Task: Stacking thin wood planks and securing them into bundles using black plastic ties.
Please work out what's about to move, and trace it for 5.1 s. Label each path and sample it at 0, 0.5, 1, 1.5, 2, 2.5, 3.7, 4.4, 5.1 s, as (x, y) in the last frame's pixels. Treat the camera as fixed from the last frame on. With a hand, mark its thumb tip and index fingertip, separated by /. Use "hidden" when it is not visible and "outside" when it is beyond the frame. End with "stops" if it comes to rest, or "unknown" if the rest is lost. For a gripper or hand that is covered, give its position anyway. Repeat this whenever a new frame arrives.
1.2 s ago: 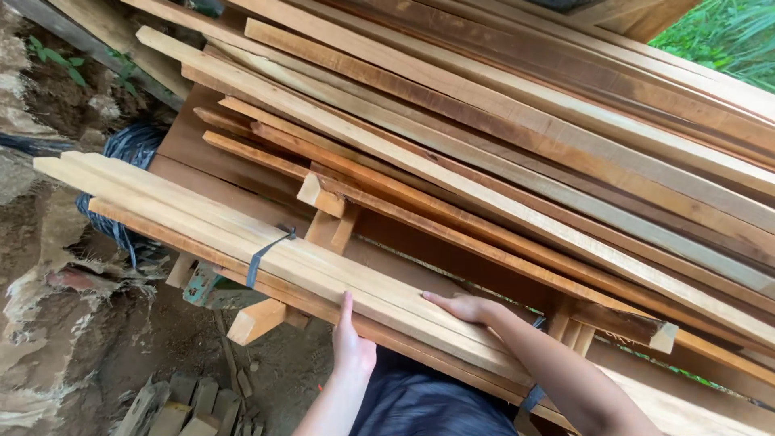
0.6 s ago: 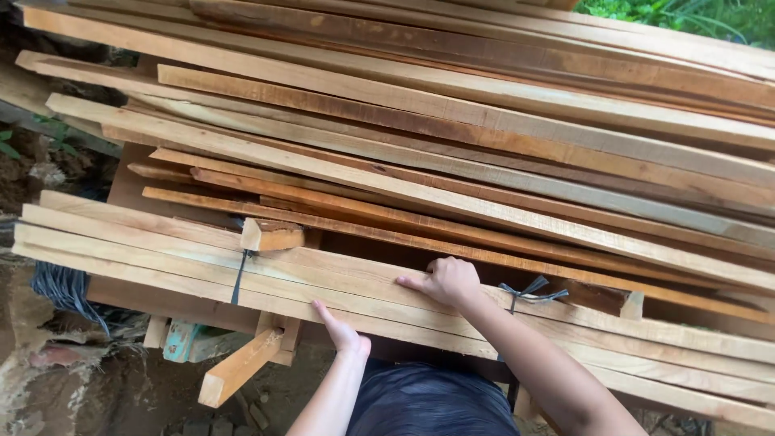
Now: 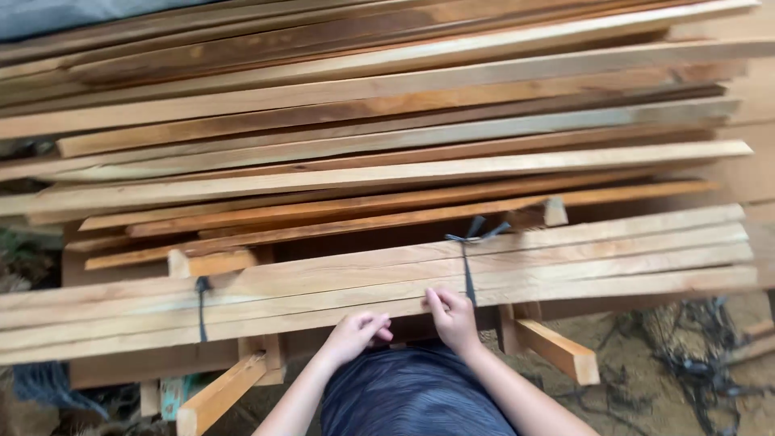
tied bundle of pale wood planks: (345, 291) (362, 275) (357, 273) (362, 275) (359, 270) (360, 286) (347, 290) (344, 286) (338, 285)
left hand: (384, 317)/(388, 327) (494, 238)/(460, 244) (493, 245)/(458, 250) (503, 241)/(465, 247) (493, 236)/(461, 236) (363, 278)/(337, 253) (340, 284)/(308, 263) (305, 327)/(303, 333) (273, 303)/(298, 309)
right hand: (430, 294)/(425, 303) (549, 261)/(512, 275) (549, 259)/(513, 275) (553, 260)/(518, 272) (549, 260)/(519, 272) (407, 278)/(411, 259) (359, 270)/(384, 257) (397, 266)/(423, 243) (400, 269)/(412, 253)

